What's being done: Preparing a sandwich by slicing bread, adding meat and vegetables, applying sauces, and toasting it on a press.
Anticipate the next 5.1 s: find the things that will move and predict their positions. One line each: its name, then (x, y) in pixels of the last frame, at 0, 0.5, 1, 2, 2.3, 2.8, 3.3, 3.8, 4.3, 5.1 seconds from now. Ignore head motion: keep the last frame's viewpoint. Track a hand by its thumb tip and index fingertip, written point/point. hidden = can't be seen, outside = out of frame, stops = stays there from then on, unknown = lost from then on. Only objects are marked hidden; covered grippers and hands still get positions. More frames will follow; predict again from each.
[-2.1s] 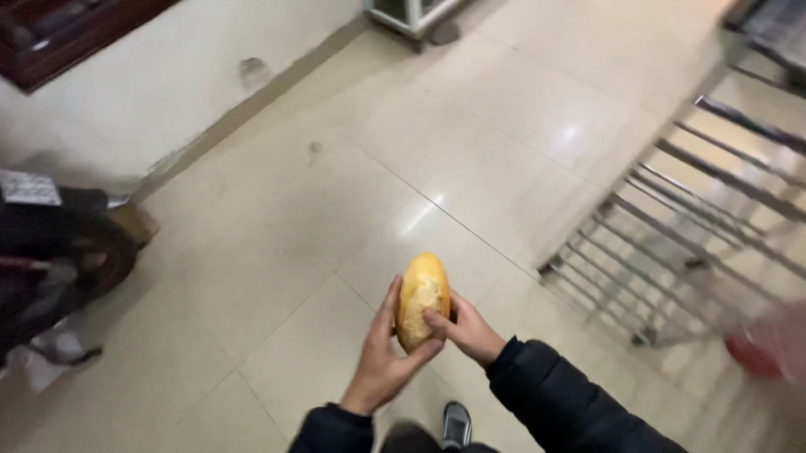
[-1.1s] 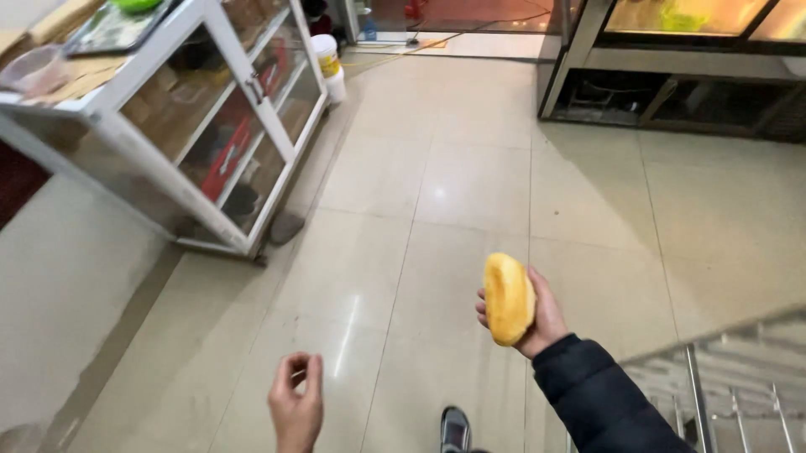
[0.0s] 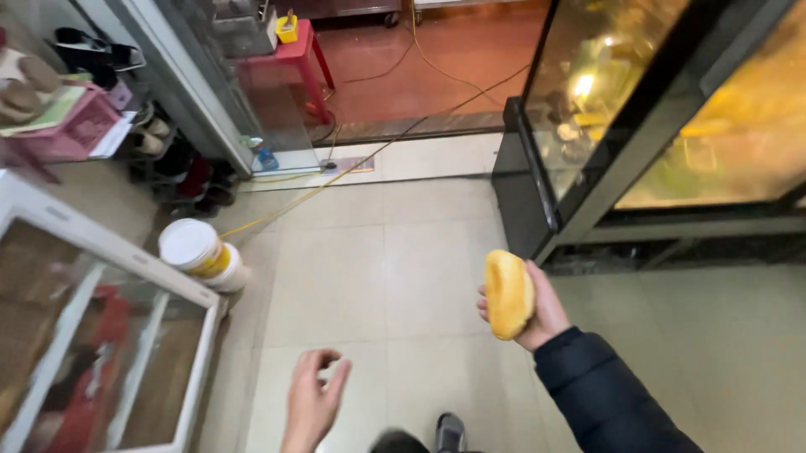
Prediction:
bread roll: (509, 294) (448, 99) (442, 10) outside outside outside outside outside outside outside
left hand: (346, 364)/(341, 361) (315, 138)/(300, 153) outside/(355, 0) outside outside outside outside outside outside outside
right hand: (528, 261)/(487, 279) (464, 76)/(438, 91) outside/(436, 10) outside outside outside outside outside outside outside

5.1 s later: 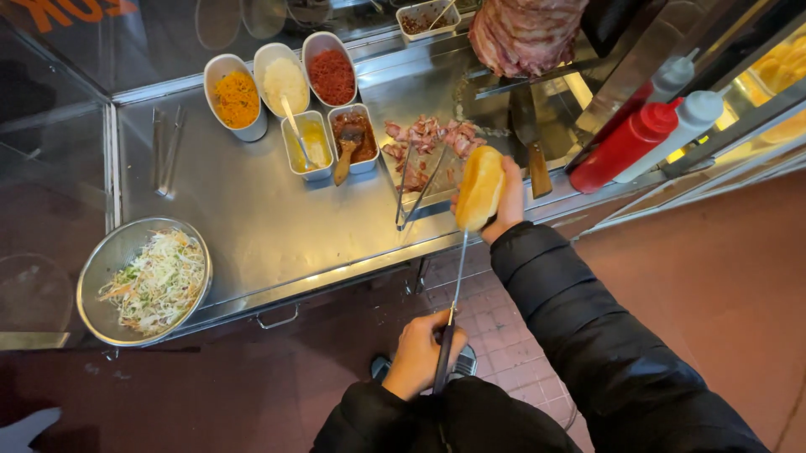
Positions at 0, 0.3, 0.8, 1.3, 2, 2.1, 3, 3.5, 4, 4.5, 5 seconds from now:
bread roll: (480, 189) (455, 225) (466, 230) (474, 238) (480, 253) (476, 252) (467, 275) (466, 272) (464, 271) (450, 260) (374, 223)
black-handled scissors: (451, 317) (448, 286) (462, 293) (472, 292) (470, 313) (460, 313) (325, 242) (324, 249) stops
left hand: (458, 336)/(448, 344) (463, 298)/(457, 301) (475, 295)/(470, 300) (483, 289)/(481, 306) (484, 318)/(488, 336) (476, 319)/(476, 334) (331, 270)/(324, 255) (464, 305)/(437, 224) (446, 268)/(437, 237) (423, 257)/(411, 237) (340, 210)/(328, 190)
right hand: (508, 158)/(466, 169) (472, 189)/(439, 210) (494, 204)/(452, 215) (502, 225)/(459, 230) (500, 217)/(463, 231) (490, 220)/(463, 229) (481, 245)/(480, 229) (464, 296)/(485, 229) (485, 280)/(483, 227) (472, 249)/(466, 212) (384, 201)/(372, 170)

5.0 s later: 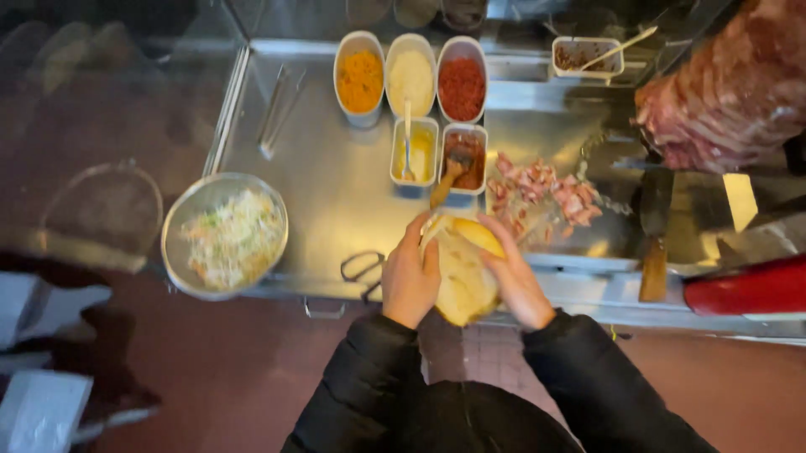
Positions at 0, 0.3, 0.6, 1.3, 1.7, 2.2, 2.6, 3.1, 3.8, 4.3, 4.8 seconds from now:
bread roll: (463, 267) (473, 220) (497, 203) (498, 183) (500, 186) (500, 184) (497, 186) (495, 182) (487, 182) (502, 169) (476, 178)
small metal butter spoon: (408, 141) (408, 141) (404, 162) (407, 137) (411, 150) (407, 156) (395, 162) (398, 174) (475, 163) (475, 165) (447, 128)
left hand: (434, 242)/(427, 214) (448, 161)/(424, 157) (414, 110)/(399, 109) (410, 141)/(413, 145) (398, 145)/(407, 145) (412, 148)/(417, 155) (403, 149)/(403, 158) (384, 157)/(394, 166) (464, 197)/(470, 190) (450, 197)/(469, 186) (438, 115)/(444, 127)
right hand: (483, 249)/(480, 209) (487, 198)/(489, 176) (507, 184)/(516, 165) (511, 168)/(513, 144) (512, 171)/(512, 148) (510, 169)/(513, 145) (509, 168)/(511, 148) (509, 163)/(510, 144) (495, 156)/(497, 143) (515, 149)/(516, 133) (480, 174)/(480, 139)

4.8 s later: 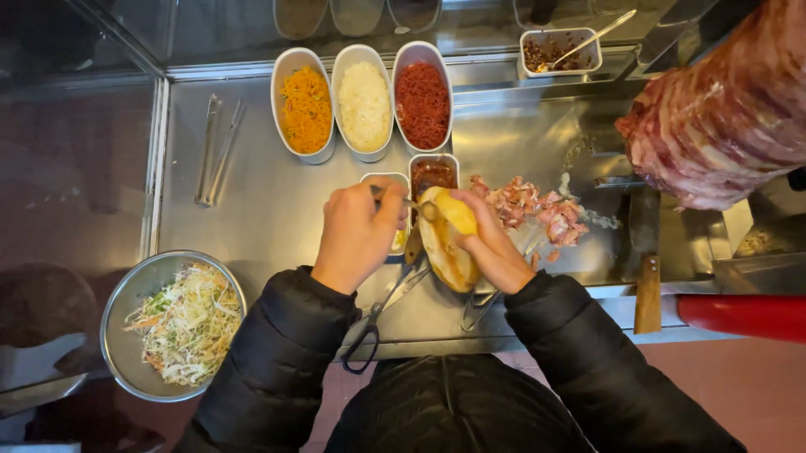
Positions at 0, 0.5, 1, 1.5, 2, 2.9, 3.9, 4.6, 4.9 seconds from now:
bread roll: (450, 239) (462, 234) (395, 302) (459, 345) (591, 342) (505, 279) (304, 287) (285, 277) (259, 264)
small metal butter spoon: (408, 203) (363, 236) (374, 243) stops
metal salad tongs: (218, 150) (218, 150) (218, 150) (218, 150) (218, 150) (220, 143) (171, 397) (145, 392) (140, 389)
left hand: (396, 187)/(405, 195) (363, 242)/(363, 237) (362, 310)/(355, 285) (419, 356)/(415, 333) (491, 292)/(476, 270) (219, 177)/(202, 163) (167, 434)/(160, 409) (163, 426)/(127, 402) (157, 428)/(137, 400)
right hand: (454, 238)/(450, 189) (475, 223)/(480, 182) (409, 301)/(415, 241) (485, 346)/(477, 290) (624, 346)/(624, 305) (535, 287)/(536, 240) (302, 272)/(301, 231) (282, 265)/(286, 225) (254, 250)/(260, 211)

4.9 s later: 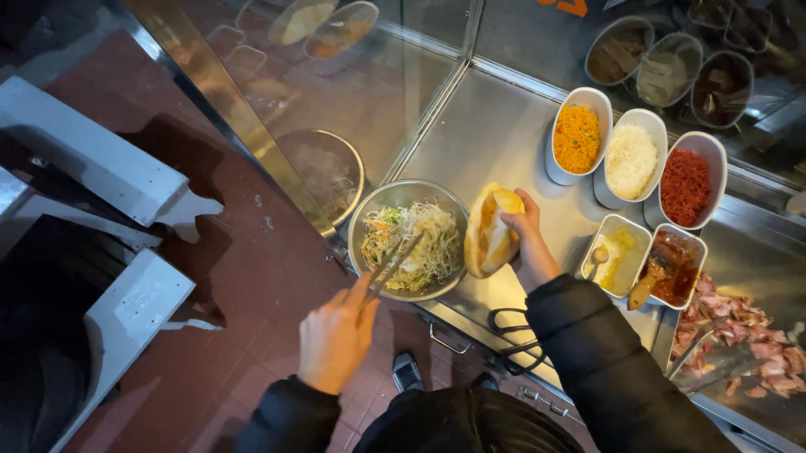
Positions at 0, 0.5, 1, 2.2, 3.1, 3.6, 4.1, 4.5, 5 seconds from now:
bread roll: (492, 230) (433, 210) (439, 209) (465, 190) (633, 324) (805, 395) (622, 375) outside outside
metal salad tongs: (389, 266) (370, 249) (400, 245) (396, 265) (396, 244) (385, 243) stops
portion of shredded vegetables: (422, 226) (420, 200) (430, 209) (461, 190) (631, 320) (798, 390) (620, 368) outside outside
left hand: (376, 303)/(369, 273) (357, 273)/(356, 255) (388, 290)/(374, 251) (370, 308)/(371, 275) (407, 271)/(386, 234) (594, 352)/(588, 314) (479, 447)/(466, 421) outside outside
right hand: (507, 218)/(516, 192) (445, 204)/(454, 176) (457, 197)/(463, 176) (480, 182)/(495, 166) (682, 338)/(649, 293) outside (671, 386)/(633, 341) outside outside

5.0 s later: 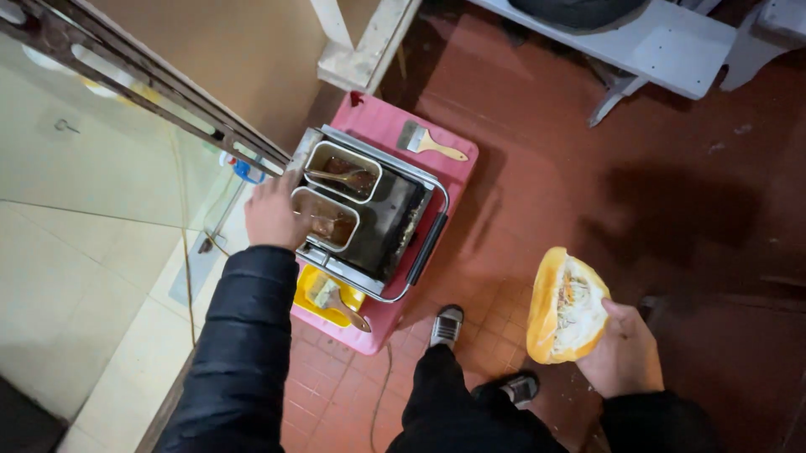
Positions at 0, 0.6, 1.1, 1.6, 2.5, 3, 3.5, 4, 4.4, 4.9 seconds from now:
bread roll: (567, 306) (534, 299) (587, 326) outside outside outside outside outside (730, 375) (621, 302)
portion of shredded vegetables: (572, 302) (536, 298) (591, 324) outside outside outside outside outside (731, 372) (622, 297)
rectangular tub of brown pâté with spoon: (325, 219) (330, 224) (342, 243) (704, 389) outside outside outside outside hidden hidden
left hand: (305, 198)/(296, 174) (317, 237)/(318, 247) (325, 254)/(318, 262) (687, 363)/(664, 353) outside outside outside outside (439, 273)/(434, 239) (352, 185)/(382, 162)
right hand: (566, 348)/(602, 306) (567, 291)/(537, 277) (633, 326)/(592, 299) outside outside outside outside outside (794, 387)/(780, 341) (661, 302)/(638, 277)

